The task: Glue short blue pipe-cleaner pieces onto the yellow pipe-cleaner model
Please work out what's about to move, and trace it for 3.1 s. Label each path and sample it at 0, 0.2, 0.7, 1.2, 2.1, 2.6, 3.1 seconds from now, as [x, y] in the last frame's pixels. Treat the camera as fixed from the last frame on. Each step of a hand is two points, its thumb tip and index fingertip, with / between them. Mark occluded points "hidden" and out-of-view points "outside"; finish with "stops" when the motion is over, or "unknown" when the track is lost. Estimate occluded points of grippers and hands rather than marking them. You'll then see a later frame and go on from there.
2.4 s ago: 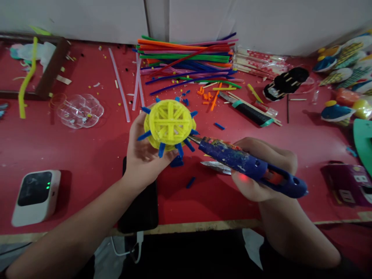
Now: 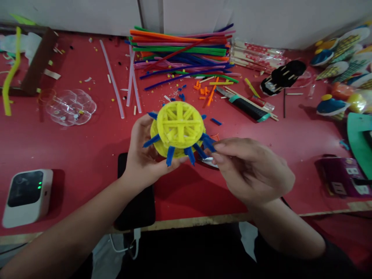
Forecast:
yellow pipe-cleaner model: [178, 128] [181, 130] [184, 133] stops
left hand: [187, 175]/[158, 120] [187, 174]/[161, 121] [186, 182]/[161, 121] [187, 177]/[161, 119] [186, 180]/[163, 120] [186, 188]/[165, 123] [186, 180]/[161, 120]
right hand: [214, 156]/[208, 155] [213, 157]/[203, 155] [212, 158]/[199, 158] [207, 159]/[202, 155] [208, 156]/[205, 158] [211, 155]/[204, 164] [208, 160]/[202, 160]

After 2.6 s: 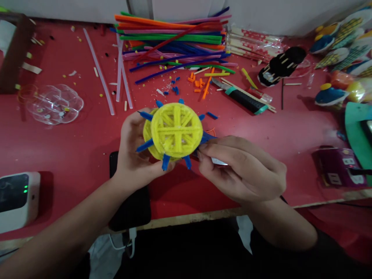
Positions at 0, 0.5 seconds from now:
left hand: [180, 187]/[151, 119] [180, 178]/[149, 115]

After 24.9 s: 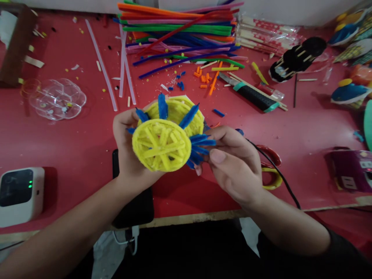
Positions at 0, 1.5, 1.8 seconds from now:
right hand: [207, 152]/[205, 152] [218, 143]/[209, 148] [221, 133]/[216, 137]

